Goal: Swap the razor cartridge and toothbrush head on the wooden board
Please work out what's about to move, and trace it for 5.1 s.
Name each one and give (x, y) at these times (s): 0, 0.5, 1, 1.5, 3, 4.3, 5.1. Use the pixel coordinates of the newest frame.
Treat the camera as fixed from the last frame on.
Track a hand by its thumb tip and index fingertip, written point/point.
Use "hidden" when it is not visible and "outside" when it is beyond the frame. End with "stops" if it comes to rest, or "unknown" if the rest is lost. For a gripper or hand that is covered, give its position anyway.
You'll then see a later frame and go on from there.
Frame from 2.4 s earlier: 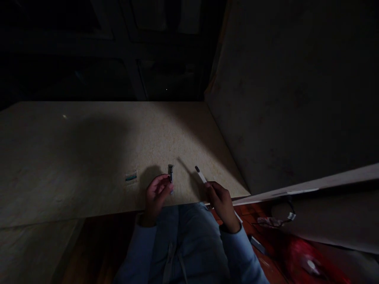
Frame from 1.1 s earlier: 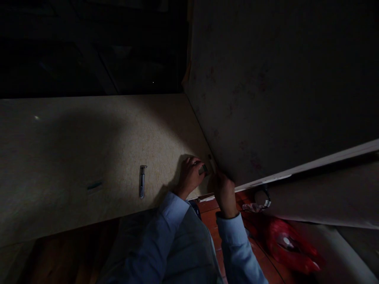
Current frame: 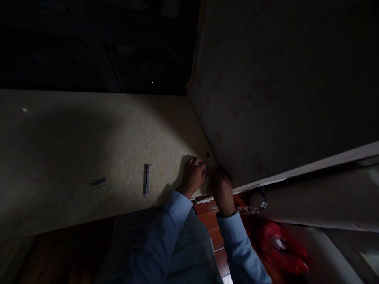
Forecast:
gray and black razor handle: (146, 180) (146, 180) (146, 180) (146, 180) (146, 180) (146, 180) (136, 185)
razor cartridge with teal strip: (98, 182) (98, 182) (98, 184) (105, 183) (114, 187) (174, 178) (157, 169)
clear plastic cartridge case: (98, 183) (98, 183) (96, 186) (103, 182) (104, 191) (196, 169) (196, 169)
left hand: (207, 172)/(207, 167) (197, 172)/(201, 169) (104, 187)/(92, 177) (107, 187)/(98, 174) (109, 196)/(100, 184) (189, 173)/(192, 164) (135, 178)/(136, 178)
right hand: (214, 178)/(207, 173) (201, 188)/(195, 179) (166, 196)/(161, 193) (130, 194)/(123, 193) (111, 190)/(112, 190) (178, 182)/(175, 178) (158, 171)/(158, 167)

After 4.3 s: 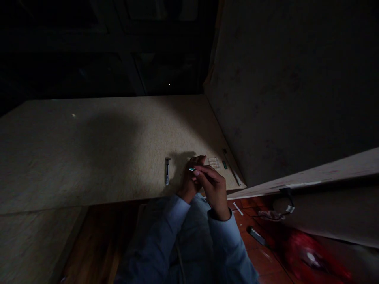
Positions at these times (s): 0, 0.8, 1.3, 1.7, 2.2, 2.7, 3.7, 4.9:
gray and black razor handle: (168, 172) (160, 173) (157, 185) (153, 185) (152, 188) (155, 191) (146, 183) (149, 187)
razor cartridge with teal strip: (192, 170) (174, 161) (164, 170) (163, 174) (161, 173) (165, 177) (157, 176) (167, 173)
left hand: (206, 167)/(209, 158) (159, 167)/(159, 167) (161, 168)/(170, 178) (161, 171)/(168, 182) (161, 175)/(164, 181) (163, 176)/(167, 183) (157, 176)/(159, 173) (151, 173)/(160, 168)
right hand: (196, 172)/(193, 169) (177, 162)/(178, 159) (171, 171)/(168, 170) (171, 173)/(168, 171) (163, 180)/(164, 165) (168, 183)/(167, 167) (167, 176)/(167, 171) (173, 174)/(169, 169)

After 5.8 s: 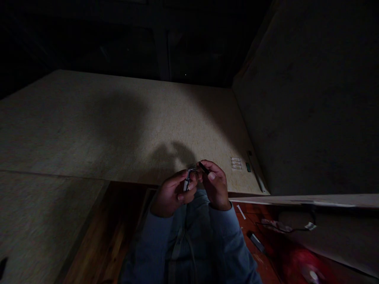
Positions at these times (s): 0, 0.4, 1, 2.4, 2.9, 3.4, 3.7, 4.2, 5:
gray and black razor handle: (188, 180) (189, 182) (190, 183) (198, 181) (197, 181) (198, 181) (199, 181) (207, 179) (223, 173)
razor cartridge with teal strip: (204, 168) (205, 171) (203, 173) (205, 174) (203, 174) (203, 174) (205, 173) (214, 170) (228, 154)
left hand: (186, 172)/(191, 181) (190, 176)/(196, 182) (192, 180)/(196, 190) (196, 181)/(204, 190) (195, 180)/(199, 192) (198, 180)/(194, 191) (199, 179)/(201, 189) (206, 176)/(208, 187) (228, 167)/(226, 167)
right hand: (208, 173)/(199, 164) (211, 176)/(199, 167) (211, 179)/(196, 169) (213, 181)/(200, 169) (207, 184)/(201, 170) (208, 181)/(199, 170) (209, 181)/(200, 169) (220, 177)/(209, 169) (244, 162)/(233, 156)

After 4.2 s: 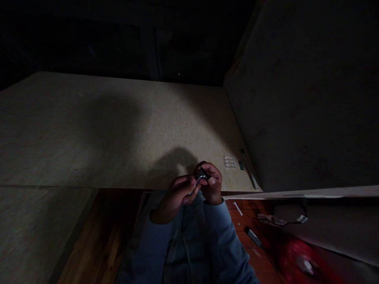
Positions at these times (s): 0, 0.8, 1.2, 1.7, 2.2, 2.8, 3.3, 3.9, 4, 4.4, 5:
gray and black razor handle: (198, 181) (213, 174) (219, 161) (221, 162) (222, 164) stops
razor cartridge with teal strip: (204, 172) (217, 155) (218, 151) stops
left hand: (196, 179)/(200, 189) (219, 168)/(218, 167) (222, 159)/(222, 160) (223, 158)/(222, 156) (221, 158)/(217, 154) (174, 158)/(170, 167) (172, 159)/(168, 168) (172, 157)/(167, 167) stops
right hand: (211, 178)/(201, 170) (235, 162)/(224, 156) (267, 172)/(262, 174) (259, 171)/(252, 174) (236, 172)/(230, 174) (180, 164)/(177, 166) (176, 171)/(174, 174) stops

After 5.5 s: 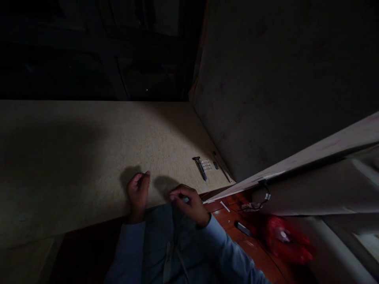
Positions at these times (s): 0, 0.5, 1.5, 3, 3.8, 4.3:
right hand: (170, 196)/(169, 197) (218, 168)/(211, 159) (217, 165)/(216, 155) (210, 168)/(206, 165) stops

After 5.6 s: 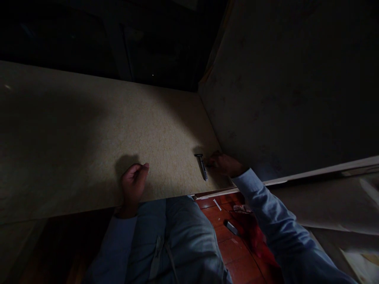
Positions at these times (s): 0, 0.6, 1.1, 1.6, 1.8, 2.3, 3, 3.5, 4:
white toothbrush with dark bristles: (219, 154) (219, 154) (219, 154) (219, 154) (219, 154) (219, 154) (221, 168) (221, 169) (218, 167)
right hand: (210, 169)/(211, 167) (211, 167)/(210, 167) (212, 166)/(209, 168) (211, 168)/(208, 169) (210, 169)/(209, 170) (212, 168)/(207, 168) (223, 169)/(220, 168) (220, 171)/(219, 171) (213, 165)/(215, 169)

